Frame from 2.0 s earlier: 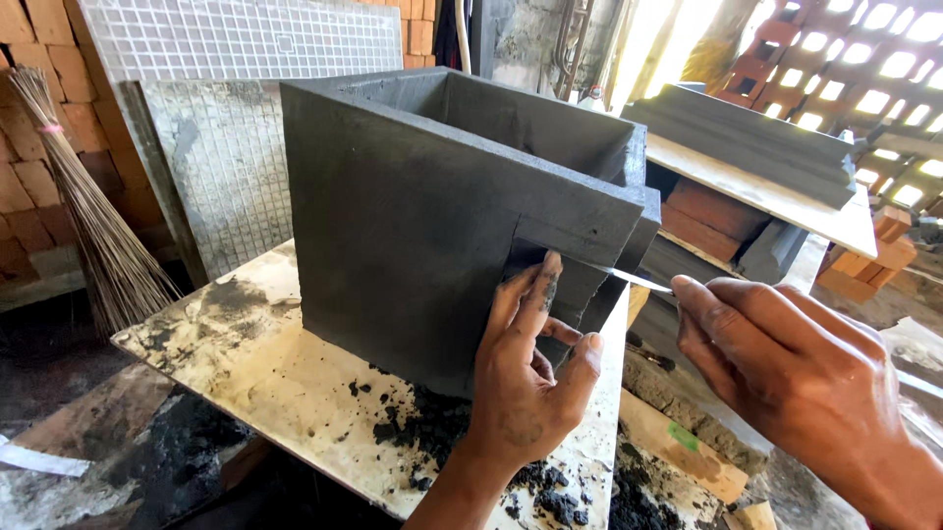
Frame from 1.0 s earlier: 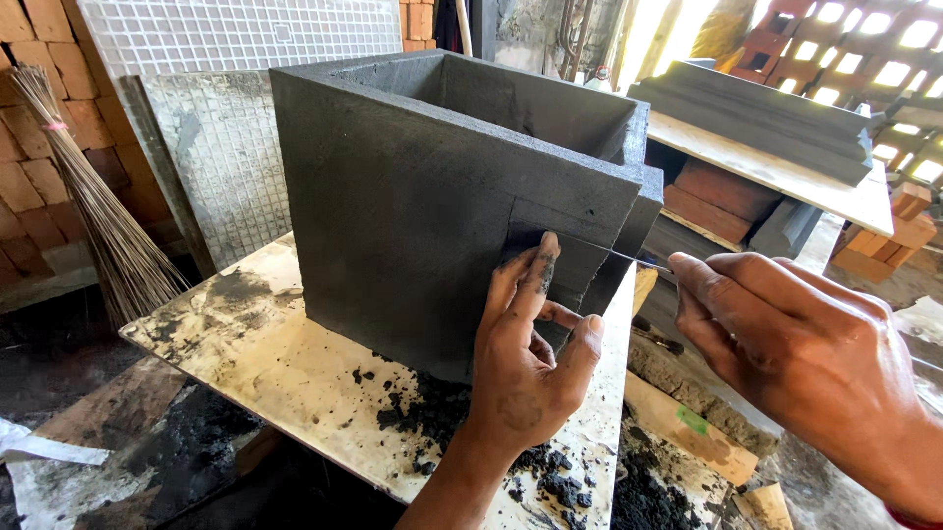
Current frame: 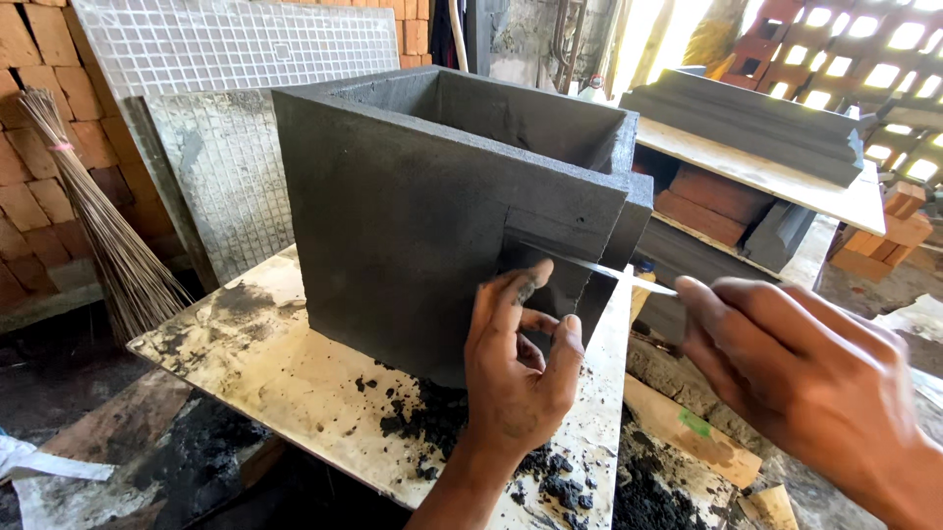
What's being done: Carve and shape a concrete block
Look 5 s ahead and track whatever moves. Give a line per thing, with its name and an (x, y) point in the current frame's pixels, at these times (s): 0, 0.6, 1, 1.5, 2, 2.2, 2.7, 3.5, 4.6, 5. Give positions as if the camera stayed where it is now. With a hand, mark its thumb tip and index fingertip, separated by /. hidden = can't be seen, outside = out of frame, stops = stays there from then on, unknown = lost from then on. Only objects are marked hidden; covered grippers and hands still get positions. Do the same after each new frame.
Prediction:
thin metal carving knife: (641, 283) (643, 275) (642, 272) (640, 275) (626, 272) (626, 271) (627, 269) (627, 271) (645, 272) (639, 277)
left hand: (570, 323)/(550, 264) (585, 331)/(550, 248) (586, 328)/(549, 248) (585, 331)/(547, 255) (576, 326)/(537, 247) (575, 323)/(536, 244) (576, 326)/(536, 244) (577, 332)/(537, 256) (586, 333)/(565, 283) (588, 338)/(561, 276)
right hand: (687, 320)/(681, 293) (691, 313)/(678, 286) (686, 304)/(677, 281) (682, 314)/(674, 276) (665, 306)/(660, 283) (662, 301)/(659, 279) (664, 293)/(657, 271) (668, 313)/(663, 274) (688, 309)/(685, 281) (676, 317)/(674, 280)

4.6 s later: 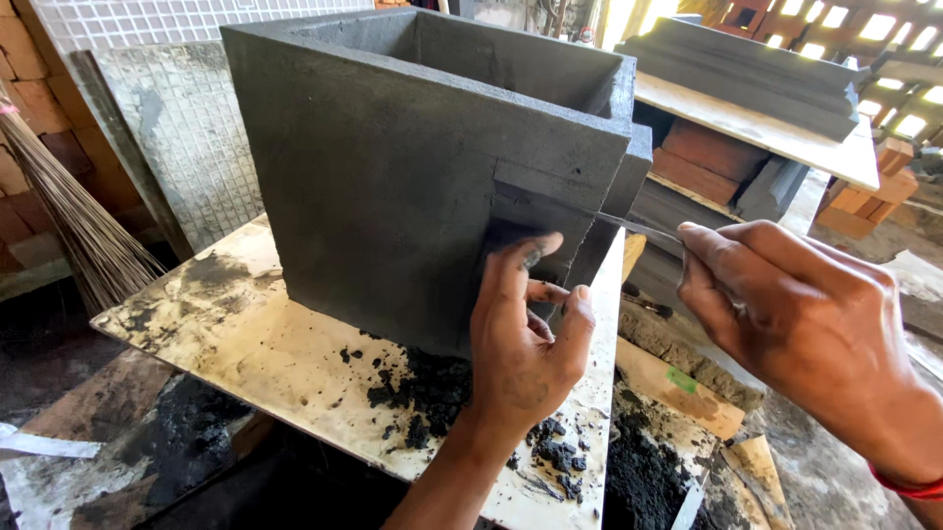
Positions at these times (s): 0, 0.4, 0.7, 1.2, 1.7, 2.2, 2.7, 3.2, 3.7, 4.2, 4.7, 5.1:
thin metal carving knife: (642, 230) (636, 236) (644, 244) (625, 227) (627, 237) (623, 224) (620, 231) (648, 247) (656, 234) (646, 237) (634, 240) (633, 247)
left hand: (580, 296)/(558, 243) (581, 302)/(554, 235) (576, 300)/(565, 264) (567, 297)/(529, 227) (574, 297)/(522, 223) (567, 295)/(507, 221) (565, 292)/(507, 218) (572, 297)/(541, 245) (588, 306)/(557, 242) stops
right hand: (687, 268)/(685, 239) (675, 276)/(673, 238) (686, 287)/(684, 252) (662, 263)/(665, 230) (670, 277)/(667, 240) (667, 253)/(660, 230) (657, 268)/(655, 241) (694, 278)/(684, 253) (701, 266)/(696, 246) (682, 273)/(683, 240) (676, 282)/(676, 250) (684, 283)/(677, 255)

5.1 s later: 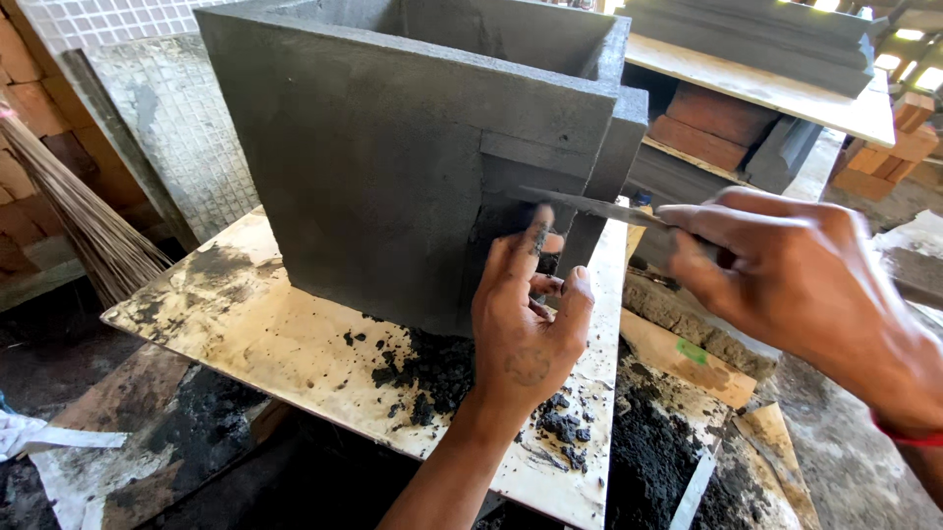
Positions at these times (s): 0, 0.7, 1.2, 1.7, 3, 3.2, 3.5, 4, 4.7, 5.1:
thin metal carving knife: (622, 213) (613, 202) (626, 199) (611, 199) (641, 197) (635, 202) (625, 207) (625, 210) (627, 196) (623, 208)
left hand: (577, 277)/(547, 211) (558, 273)/(511, 205) (561, 273)/(509, 202) (559, 268)/(527, 245) (577, 272)/(517, 213) (572, 273)/(521, 215) (567, 266)/(526, 211) (563, 262)/(534, 204) (562, 262)/(532, 203) (561, 263)/(524, 204)
right hand: (674, 248)/(668, 220) (651, 238)/(654, 206) (672, 236)/(671, 210) (640, 238)/(649, 202) (686, 230)/(685, 203) (683, 240)/(683, 204) (667, 252)/(671, 205) (664, 253)/(667, 212) (673, 225)/(669, 198) (666, 241)/(666, 214)

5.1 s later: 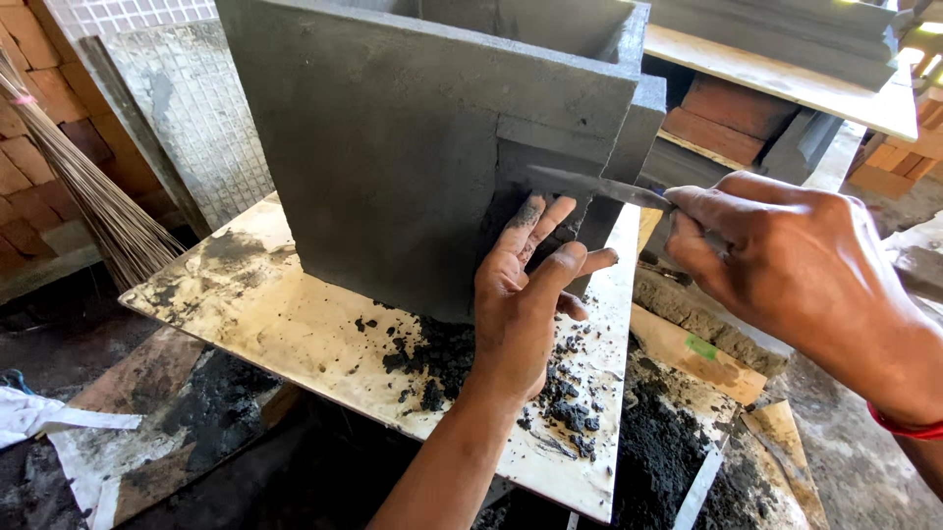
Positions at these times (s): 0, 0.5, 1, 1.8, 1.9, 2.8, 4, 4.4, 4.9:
thin metal carving knife: (632, 194) (630, 182) (619, 190) (658, 204) (663, 197) (633, 194) (630, 199) (633, 203) (631, 207)
right hand: (675, 227)/(676, 200) (667, 222)/(675, 188) (652, 229)/(670, 194) (704, 237)/(703, 213) (708, 228)/(709, 211) (673, 235)/(676, 197) stops

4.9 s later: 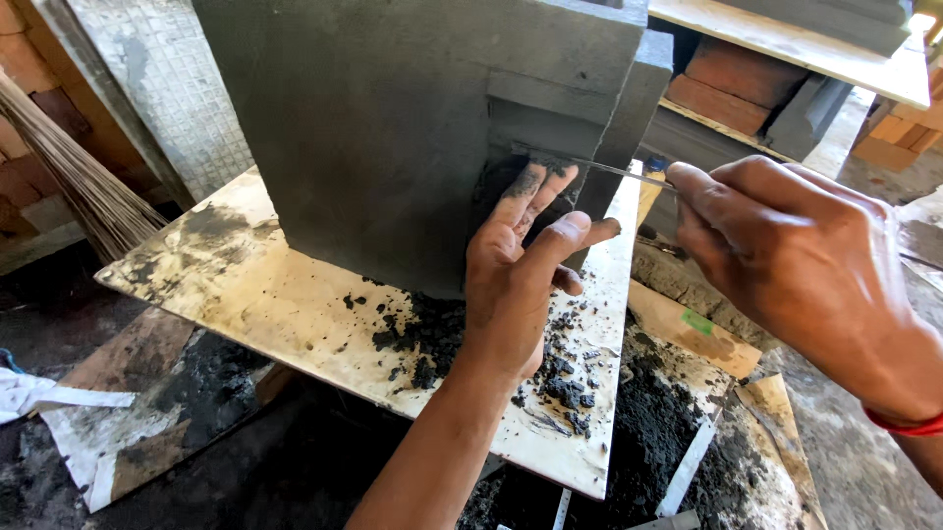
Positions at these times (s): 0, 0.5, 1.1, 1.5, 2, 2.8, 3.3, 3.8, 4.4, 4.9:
thin metal carving knife: (635, 177) (631, 175) (623, 162) (618, 153) (618, 162) (614, 163) (613, 168) (611, 173) (637, 177) (632, 178)
left hand: (577, 213)/(546, 157) (574, 214)/(538, 157) (590, 406)/(553, 379) (551, 430)/(512, 406) (534, 415)/(516, 416) (533, 409)/(528, 411) (536, 414)/(527, 424) (539, 415)/(530, 424) (543, 412)/(537, 414) (543, 417)/(536, 423)
right hand: (683, 213)/(677, 169) (669, 214)/(670, 179) (672, 190)/(667, 168) (658, 176)/(650, 151) (651, 176)/(646, 155) (653, 196)/(645, 157) (656, 207)/(647, 164) (657, 196)/(651, 180) (682, 206)/(680, 179) (672, 200)/(666, 182)

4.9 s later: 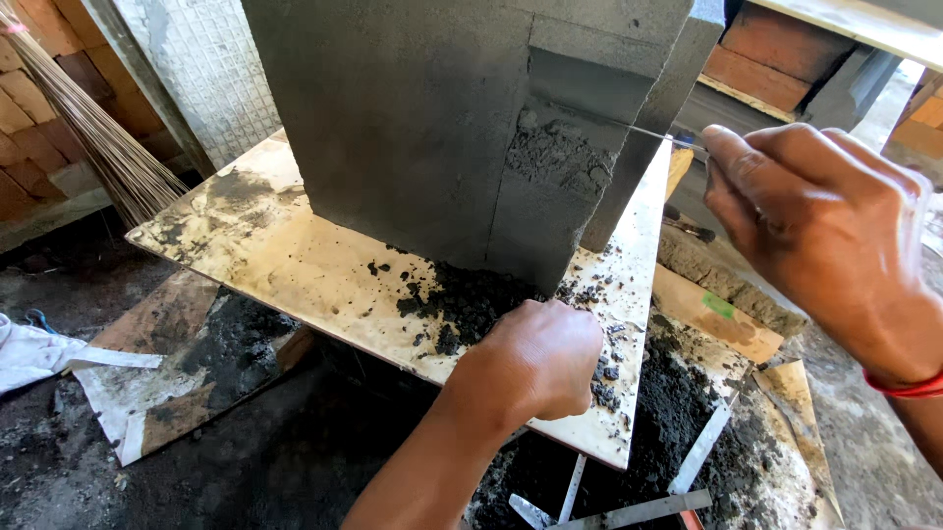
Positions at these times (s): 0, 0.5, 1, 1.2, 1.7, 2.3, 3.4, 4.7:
thin metal carving knife: (670, 140) (701, 121) (686, 108) (677, 113) (669, 121) (659, 128) (665, 118) (655, 125)
left hand: (565, 382)/(558, 389) (557, 377)/(554, 387) (560, 374)/(560, 376) (556, 371)/(559, 384) (559, 374)/(560, 384) (565, 370)/(568, 377) (572, 377)/(575, 379) (572, 377)/(575, 384)
right hand: (712, 163)/(707, 143) (751, 157)/(745, 108) (742, 130)/(730, 101) (732, 130)/(721, 103) (714, 141)/(703, 110) (700, 148)/(694, 117) (708, 138)/(696, 113) (694, 144)/(684, 113)

